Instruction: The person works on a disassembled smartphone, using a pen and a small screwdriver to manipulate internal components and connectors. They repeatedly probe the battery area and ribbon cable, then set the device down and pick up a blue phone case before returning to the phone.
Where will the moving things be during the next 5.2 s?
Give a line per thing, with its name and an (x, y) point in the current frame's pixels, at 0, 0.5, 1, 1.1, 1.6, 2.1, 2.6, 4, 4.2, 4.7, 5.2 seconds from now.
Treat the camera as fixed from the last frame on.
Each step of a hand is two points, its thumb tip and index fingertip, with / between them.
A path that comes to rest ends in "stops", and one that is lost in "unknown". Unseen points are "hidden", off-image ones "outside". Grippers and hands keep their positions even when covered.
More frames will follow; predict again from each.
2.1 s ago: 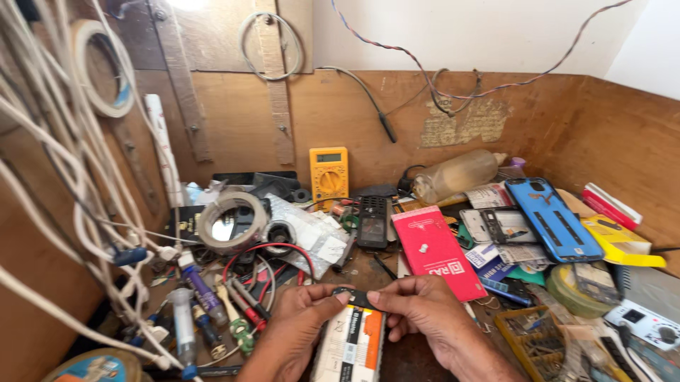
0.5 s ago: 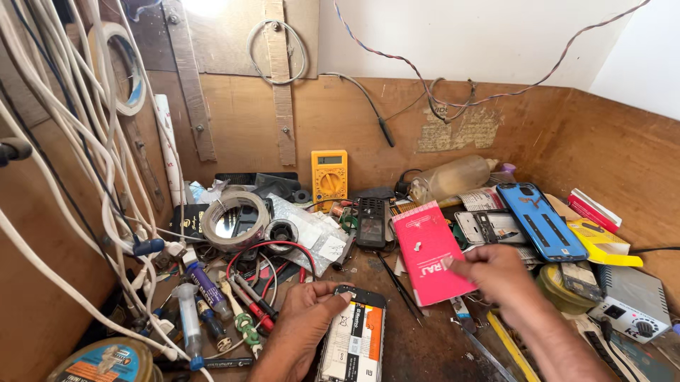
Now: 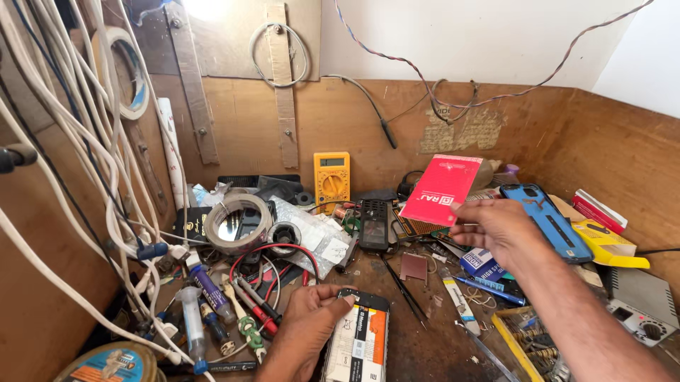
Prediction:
flat red RAJ box: (442, 190) (435, 205) stops
small blue screwdriver: (483, 286) (483, 286) (483, 286) (483, 286) (483, 286) (483, 286) (483, 286) (483, 286) (483, 286) (488, 280) (461, 239)
right hand: (456, 208)/(459, 211) (450, 234)/(459, 238) (443, 290)/(448, 288) (444, 292)/(447, 291) (442, 295)/(446, 295) (426, 264)/(432, 272) (373, 292)/(376, 290) (468, 265)/(474, 261) (512, 297)/(513, 289) (521, 295)/(524, 282) (488, 226)/(479, 220)

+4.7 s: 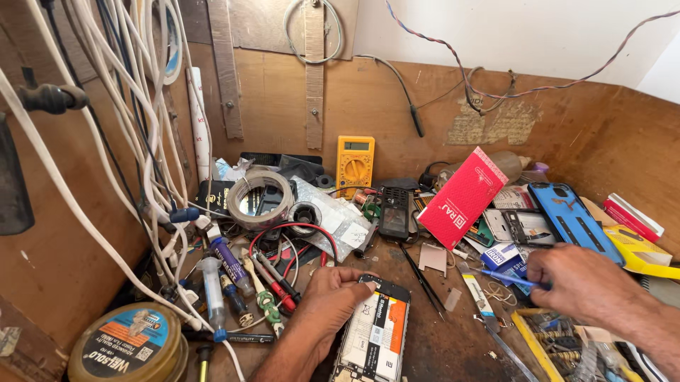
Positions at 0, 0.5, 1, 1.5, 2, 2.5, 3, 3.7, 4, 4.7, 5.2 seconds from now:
small blue screwdriver: (508, 278) (491, 233) (429, 242) (416, 256) (413, 257) (393, 246) (391, 238) (390, 237) (391, 238) (393, 239) (394, 243)
right hand: (538, 297)/(543, 284) (514, 223)/(505, 216) (429, 242)/(442, 213) (416, 259)/(426, 227) (412, 261)/(422, 230) (383, 252)/(388, 234) (373, 247)/(387, 223) (374, 249)/(388, 227) (373, 250)/(390, 228) (374, 251)/(392, 225) (377, 257)/(391, 235)

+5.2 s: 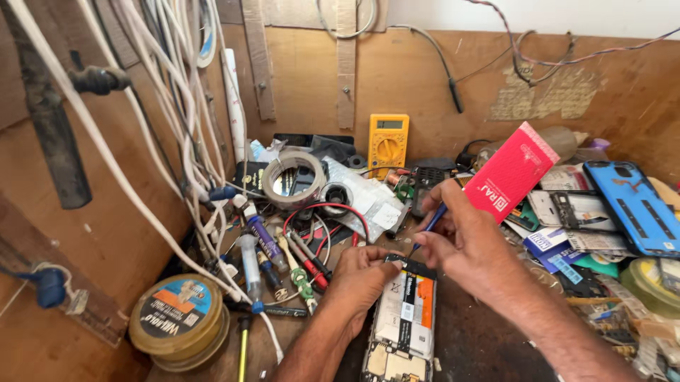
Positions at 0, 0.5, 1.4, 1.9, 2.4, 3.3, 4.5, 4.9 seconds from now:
small blue screwdriver: (430, 223) (443, 223) (434, 228) (455, 228) (443, 238) (458, 242) (465, 240) (448, 257)
right hand: (412, 237)/(427, 216) (435, 227)/(443, 202) (426, 231)/(436, 204) (444, 233)/(456, 197) (433, 240)/(444, 225) (446, 244)/(459, 223) (454, 238)/(472, 217) (432, 257)/(437, 264)

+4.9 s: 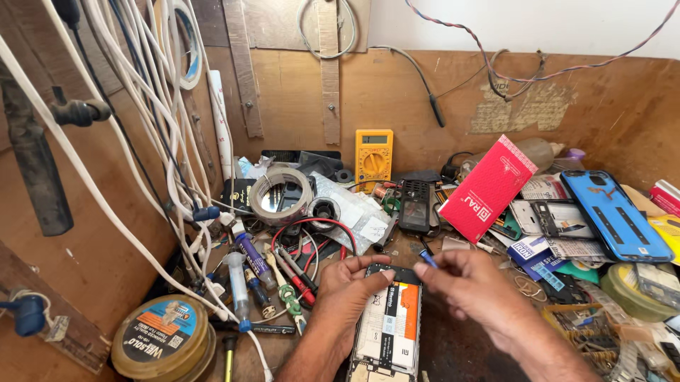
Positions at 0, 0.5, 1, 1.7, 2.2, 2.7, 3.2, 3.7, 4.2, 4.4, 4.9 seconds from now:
opened smartphone with exposed battery: (388, 327) (391, 330) (399, 334) (401, 333) (401, 336) (395, 332) (399, 328) stops
small blue screwdriver: (436, 268) (444, 279) (444, 278) (443, 279) (443, 279) (448, 280) (460, 281) (546, 248) (491, 267) (487, 265) (492, 249)
left hand: (391, 275)/(389, 260) (395, 280)/(393, 266) (392, 279)/(394, 270) (388, 272)/(397, 271) (390, 273)/(398, 273) (394, 279)/(396, 265) (398, 276)/(399, 262) stops
right hand: (419, 269)/(425, 276) (414, 275)/(423, 282) (410, 273)/(423, 283) (411, 273)/(421, 285) (410, 276)/(420, 286) (422, 268)/(424, 284) (431, 280)/(433, 285) (520, 251)/(516, 259) (471, 277)/(479, 269) (466, 276)/(475, 268) (476, 249)/(477, 250)

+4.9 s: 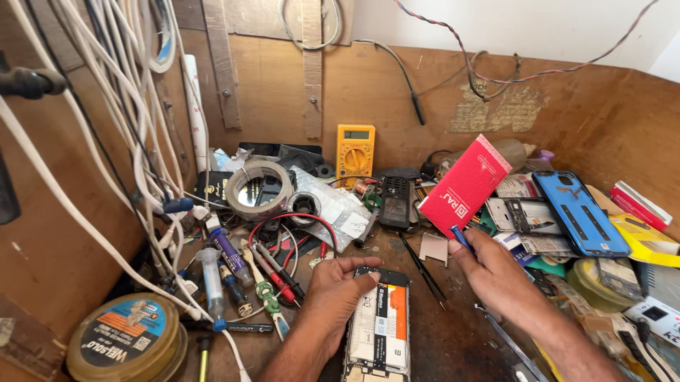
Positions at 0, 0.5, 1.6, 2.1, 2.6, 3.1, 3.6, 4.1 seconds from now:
opened smartphone with exposed battery: (379, 328) (382, 328) (368, 323) (346, 314) (324, 305) (359, 324) (373, 323) (376, 324)
small blue screwdriver: (466, 246) (407, 260) (436, 256) (449, 254) (442, 253) (417, 266) (407, 264) (413, 266)
left hand: (378, 277)/(379, 263) (381, 276)/(382, 262) (374, 265)/(368, 245) (389, 272)/(398, 245) (359, 247)/(352, 218) (367, 277)/(362, 256) (375, 274)/(364, 254) (377, 274)/(368, 252)
right hand: (451, 246)/(452, 247) (394, 266)/(402, 266) (423, 251)/(420, 253) (437, 247)/(435, 254) (430, 250)/(426, 256) (401, 266)/(401, 266) (391, 267)/(397, 263) (392, 269)/(391, 267)

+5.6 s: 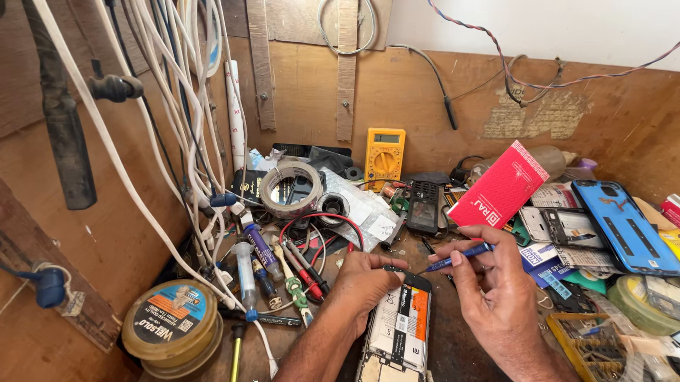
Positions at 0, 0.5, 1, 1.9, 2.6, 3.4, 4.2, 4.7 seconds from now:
small blue screwdriver: (457, 257) (457, 259) (440, 249) (438, 247) (439, 249) (437, 247) (439, 251) (460, 248)
right hand: (456, 258)/(465, 231) (455, 260)/(466, 236) (431, 256)/(441, 237) (426, 255)/(434, 235) (424, 252)/(444, 235) (423, 251)/(440, 235) (429, 257)/(440, 242) (454, 247)/(468, 217)

